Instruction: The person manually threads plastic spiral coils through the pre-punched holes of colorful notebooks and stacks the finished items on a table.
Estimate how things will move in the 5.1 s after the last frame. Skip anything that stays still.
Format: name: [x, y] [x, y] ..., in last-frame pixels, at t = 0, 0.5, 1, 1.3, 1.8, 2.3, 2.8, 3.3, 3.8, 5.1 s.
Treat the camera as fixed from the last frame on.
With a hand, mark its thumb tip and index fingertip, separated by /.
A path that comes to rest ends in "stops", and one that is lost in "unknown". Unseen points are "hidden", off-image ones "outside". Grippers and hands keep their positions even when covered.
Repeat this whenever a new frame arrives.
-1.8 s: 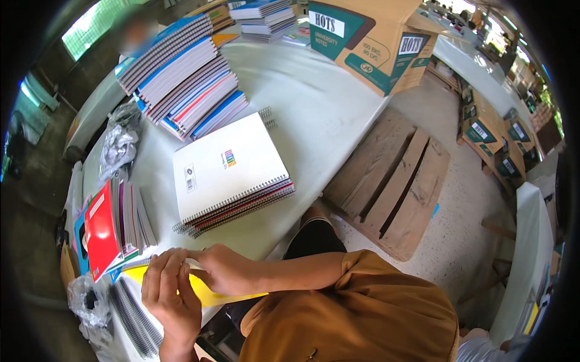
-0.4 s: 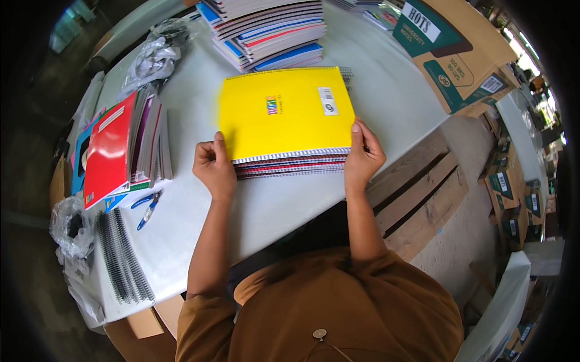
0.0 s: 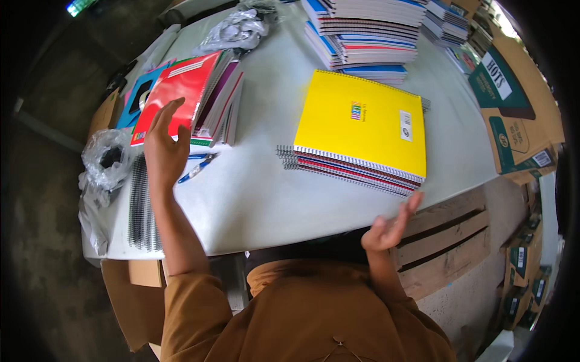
red notebook: [177, 93] [189, 155] [241, 230] [260, 231] [270, 189] [275, 186] [280, 183] [286, 185] [281, 198] [288, 208]
black spiral coil: hidden hidden hidden hidden hidden [152, 199] [190, 189] [163, 190] [156, 189] [153, 192]
left hand: [179, 122]/[179, 101] [221, 199]/[218, 177] [188, 220]/[164, 198] [195, 226]/[180, 223] [227, 210]/[223, 194] [152, 174]/[146, 179] [205, 188]/[197, 181] [179, 183]/[188, 187] [177, 176]/[183, 186] [187, 202]/[183, 181]
right hand: [381, 218]/[397, 200] [314, 222]/[315, 196] [293, 215]/[286, 201] [312, 234]/[310, 220] [314, 193]/[313, 177] [329, 187]/[328, 167] [332, 186]/[335, 164] [343, 187]/[347, 165] [346, 203]/[337, 189] [351, 209]/[338, 195]

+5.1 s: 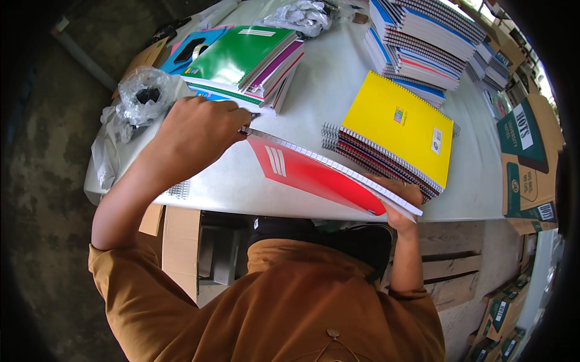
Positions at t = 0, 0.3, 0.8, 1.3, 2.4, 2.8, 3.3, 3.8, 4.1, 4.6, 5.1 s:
red notebook: [324, 176] [325, 180] [324, 181] [318, 187] [315, 188] [308, 192] [312, 190] [323, 181] [322, 186] [316, 185] [326, 176]
black spiral coil: [204, 122] [207, 121] [209, 121] [208, 138] [209, 118] [201, 125] [201, 130] [207, 115] [206, 123] [182, 109] [209, 112]
left hand: [234, 142]/[239, 121] [242, 140]/[255, 111] [242, 143]/[254, 120] [279, 165]/[230, 111] [250, 121]/[187, 67] [266, 178]/[223, 123] [255, 176]/[186, 118] [271, 108]/[254, 119] [259, 121]/[213, 76] [270, 169]/[229, 99] [269, 96]/[261, 112]
right hand: [380, 192]/[371, 178] [378, 207]/[370, 182] [377, 208]/[368, 185] [353, 214]/[357, 194] [355, 213]/[358, 192] [348, 222]/[350, 204] [358, 222]/[358, 204] [373, 188]/[373, 174] [366, 203]/[366, 184] [360, 204]/[360, 186] [368, 196]/[366, 179]

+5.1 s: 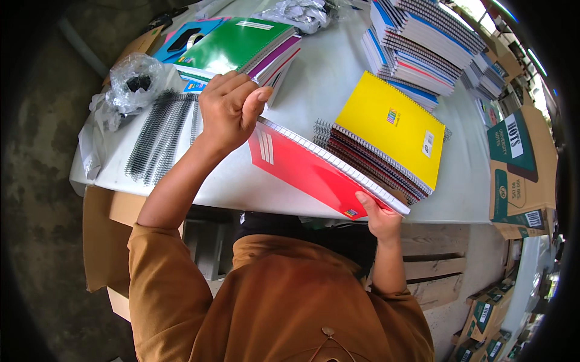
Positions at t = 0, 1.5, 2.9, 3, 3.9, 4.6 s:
red notebook: [319, 172] [317, 174] [302, 193] [304, 185] [305, 188] [315, 187]
black spiral coil: [204, 100] [208, 104] [202, 134] [209, 121] [212, 127] [228, 109]
left hand: [267, 87]/[257, 103] [264, 83]/[256, 105] [279, 212]/[244, 138] [287, 224]/[254, 146] [291, 232]/[269, 167] [313, 118]/[294, 126]
right hand: [360, 194]/[359, 177] [358, 193]/[357, 178] [340, 222]/[341, 202] [343, 217]/[348, 196] [340, 214]/[344, 192] [348, 198]/[347, 180]

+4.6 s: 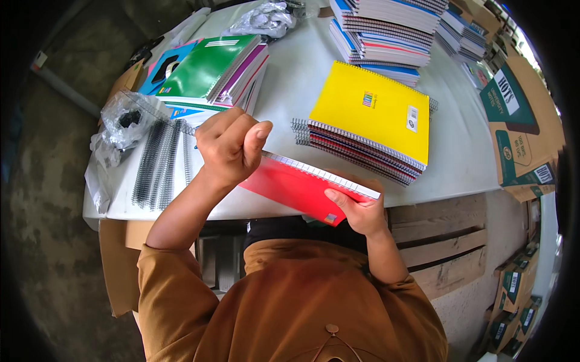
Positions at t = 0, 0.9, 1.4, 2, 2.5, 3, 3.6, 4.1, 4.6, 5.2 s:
red notebook: [295, 186] [279, 196] [288, 198] [286, 188] [283, 186] [284, 193] [267, 181] [266, 182] [268, 171] [275, 166]
black spiral coil: [195, 131] [210, 147] [208, 153] [216, 118] [212, 126] [211, 126] [220, 146] [217, 144] [230, 158] [249, 159]
left hand: [271, 121]/[258, 132] [289, 211]/[234, 134] [275, 216]/[232, 136] [277, 110]/[266, 131] [227, 125]/[244, 149] [214, 127]/[226, 133] [268, 240]/[242, 180] [289, 235]/[274, 162] [261, 229]/[279, 179] [325, 251]/[316, 169]
right hand: [329, 190]/[325, 173] [313, 215]/[311, 194] [325, 203]/[319, 189] [319, 203]/[314, 187] [321, 207]/[314, 201] [311, 193]/[340, 141] [307, 200]/[302, 180] [299, 207]/[298, 181] [306, 209]/[305, 184] [304, 200]/[303, 179]

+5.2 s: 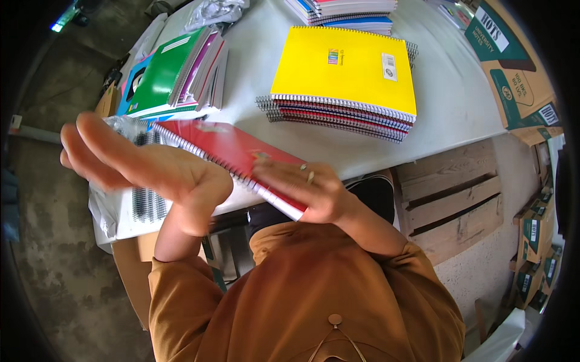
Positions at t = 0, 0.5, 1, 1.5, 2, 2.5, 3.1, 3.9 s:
red notebook: [236, 158] [232, 153] [226, 147] [264, 183] [349, 30] [345, 69] stops
black spiral coil: [208, 158] [222, 151] [223, 139] [233, 166] [353, 38] [340, 107] stops
left hand: [306, 237]/[258, 156] [300, 247]/[258, 189] [332, 201]/[303, 109] [293, 158]/[306, 148] [233, 34]/[236, 9] [266, 72]/[271, 81] [254, 73]/[247, 69] [167, 108]/[166, 92]
right hand: [274, 186]/[262, 166] [284, 187]/[266, 159] [278, 178]/[269, 155] [279, 177]/[279, 160] [459, 68]/[458, 55] [408, 105]/[416, 89] [413, 101]/[418, 88] [432, 123]/[437, 106]

